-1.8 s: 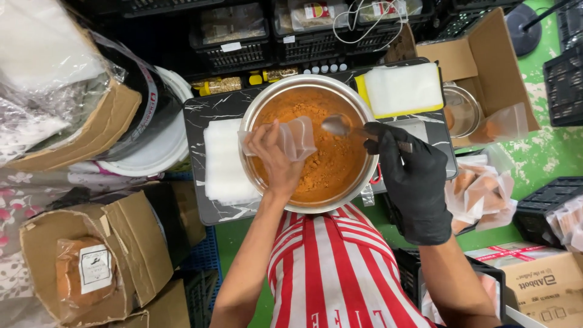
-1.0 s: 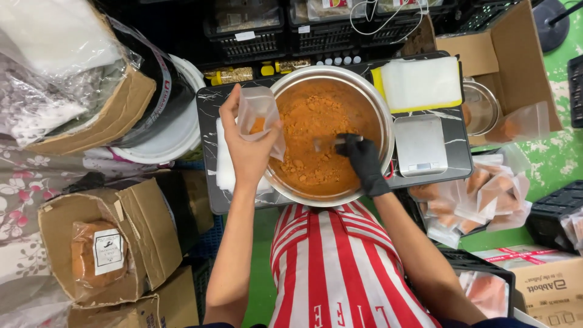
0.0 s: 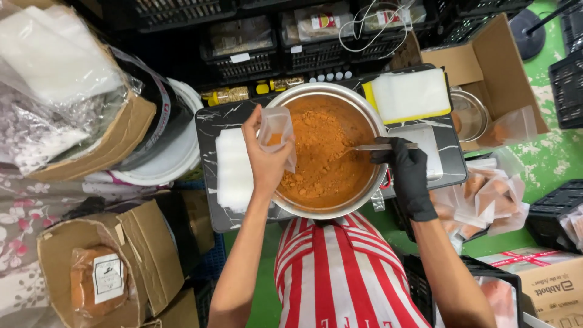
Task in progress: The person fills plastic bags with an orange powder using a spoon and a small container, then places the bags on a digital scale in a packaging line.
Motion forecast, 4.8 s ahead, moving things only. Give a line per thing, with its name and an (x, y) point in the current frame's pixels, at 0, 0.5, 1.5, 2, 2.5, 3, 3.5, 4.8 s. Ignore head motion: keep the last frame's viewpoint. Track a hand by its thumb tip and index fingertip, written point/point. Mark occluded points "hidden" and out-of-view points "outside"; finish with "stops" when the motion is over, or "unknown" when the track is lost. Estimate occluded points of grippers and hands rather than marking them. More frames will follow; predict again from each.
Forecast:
metal spoon: (369, 148) (352, 150) (423, 163) (538, 172) (540, 141) (571, 148) (581, 153) (438, 158)
translucent zip bag with orange powder: (277, 137) (311, 139) (366, 124) (463, 139) (468, 147) (459, 145) (445, 147) (381, 144)
left hand: (293, 139)/(259, 104) (326, 149)/(300, 114) (383, 141)/(356, 91) (472, 158)/(466, 110) (433, 171)/(399, 127) (453, 174)/(436, 119) (450, 166)/(422, 128) (351, 144)/(357, 125)
right hand: (395, 138)/(382, 140) (370, 151)/(356, 157) (468, 178)/(451, 169) outside/(571, 190) outside/(575, 159) outside outside (492, 152)/(444, 159)

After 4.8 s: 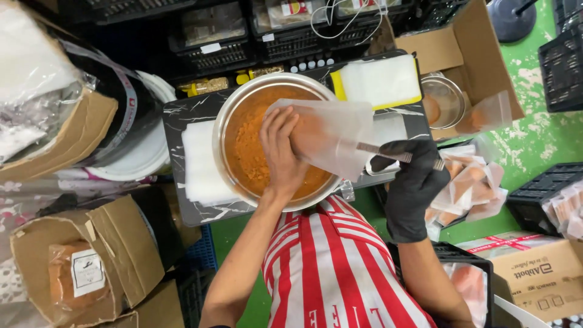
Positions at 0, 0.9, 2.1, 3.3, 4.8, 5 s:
metal spoon: (372, 149) (317, 146) (421, 139) (514, 147) (394, 153) (379, 157)
translucent zip bag with orange powder: (323, 135) (257, 129) (333, 132) (409, 131) (342, 151) (327, 153)
left hand: (301, 135)/(299, 116) (234, 131)/(230, 112) (355, 161)/(339, 127) (397, 169)/(381, 136) (304, 145)/(312, 131) (286, 149)/(294, 135)
right hand: (419, 141)/(380, 149) (367, 144)/(338, 149) (471, 158)/(442, 148) (570, 169)/(536, 156) (451, 140)/(415, 149) (433, 140)/(401, 146)

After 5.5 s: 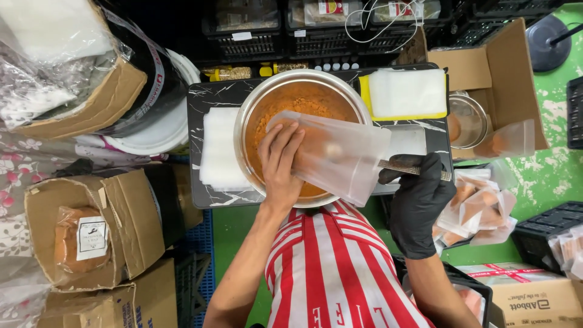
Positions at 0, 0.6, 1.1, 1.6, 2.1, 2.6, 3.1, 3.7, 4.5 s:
metal spoon: (384, 164) (369, 177) (363, 182) (376, 177) (355, 147) (577, 207) outside outside (564, 189)
translucent zip bag with orange powder: (332, 155) (319, 161) (312, 160) (284, 145) (253, 139) (415, 141) (436, 152) (436, 152) (429, 152)
left hand: (295, 143)/(302, 131) (278, 150)/(291, 137) (276, 149)/(286, 136) (257, 143)/(258, 131) (264, 160)/(243, 140) (425, 159)/(421, 137) (409, 174)/(399, 138) (411, 173)/(409, 158) (414, 168)/(410, 160)
right hand: (434, 156)/(404, 165) (413, 174)/(387, 185) (407, 184)/(381, 192) (432, 185)/(394, 185) (362, 169)/(359, 160) outside outside outside outside

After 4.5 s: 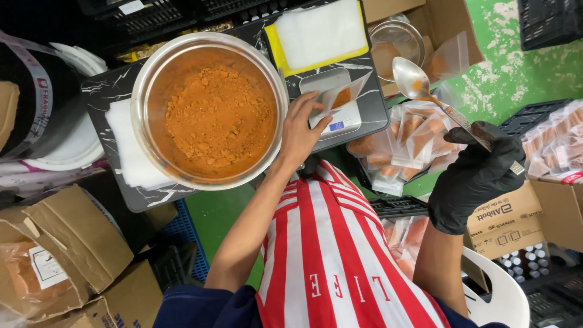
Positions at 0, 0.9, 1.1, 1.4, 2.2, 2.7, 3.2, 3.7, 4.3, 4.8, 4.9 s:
metal spoon: (451, 112) (441, 120) (447, 117) (452, 111) (456, 100) (447, 107) hidden hidden (264, 122) (260, 99) (257, 101)
translucent zip bag with orange powder: (340, 97) (343, 94) (354, 85) (343, 100) (341, 100) (327, 110) (202, 173) (143, 196) (78, 201) (65, 210) (71, 207)
left hand: (329, 118)/(324, 111) (327, 106)/(328, 103) (337, 98)/(335, 103) (327, 118)/(323, 105) (328, 122)/(322, 109) (319, 121)/(319, 100) (179, 162)/(171, 165) (126, 185)/(119, 184) (59, 192)/(55, 193) (49, 198)/(40, 201) (54, 196)/(47, 198)
right hand: (510, 147)/(478, 131) (496, 156)/(466, 148) (510, 152)/(472, 134) (515, 140)/(477, 125) (522, 128)/(484, 115) (494, 135)/(468, 125) (289, 138)/(286, 136) (278, 151)/(274, 138) (284, 116)/(283, 113) (284, 88)/(279, 74) (276, 94)/(282, 67)

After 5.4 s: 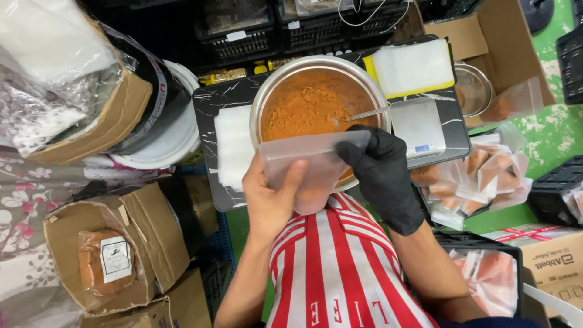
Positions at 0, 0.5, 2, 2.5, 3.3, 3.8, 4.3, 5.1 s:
translucent zip bag with orange powder: (310, 169) (315, 161) (344, 177) (375, 178) (427, 171) (531, 160) (514, 129) (510, 110)
left hand: (307, 159)/(295, 157) (314, 155)/(311, 158) (343, 180)/(345, 179) (384, 183)/(382, 181) (399, 174)/(406, 165) (385, 158)/(383, 157) (389, 130)/(389, 124) (375, 134)/(371, 129)
right hand: (340, 146)/(342, 138) (323, 152)/(334, 140) (354, 188)/(350, 180) (378, 188)/(378, 178) (448, 181)/(447, 172) (574, 168)/(569, 173) (532, 127)/(527, 132) (511, 115)/(508, 112)

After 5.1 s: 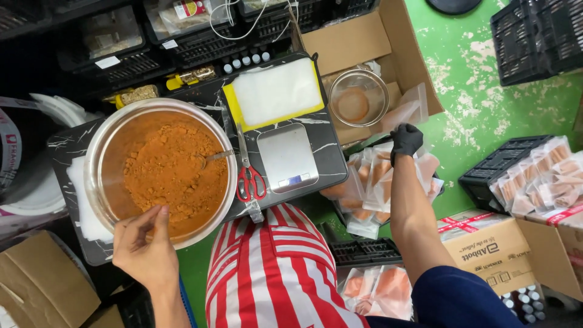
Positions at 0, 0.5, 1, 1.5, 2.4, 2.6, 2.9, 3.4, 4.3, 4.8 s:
empty translucent zip bag: hidden hidden hidden hidden hidden hidden hidden (98, 203) (20, 257) (55, 263)
left hand: (164, 208)/(155, 206) (182, 205)/(173, 203) (192, 321)/(185, 284) outside/(159, 292) outside outside (44, 247)/(34, 229) (100, 225)/(112, 216) outside outside
right hand: (401, 126)/(397, 123) (392, 125)/(391, 127) (393, 143)/(393, 143) (345, 177)/(339, 178) (151, 228)/(144, 215) (203, 207)/(205, 196) (171, 225)/(177, 215) (137, 277)/(135, 266) (91, 257)/(104, 219) (103, 262)/(112, 241)

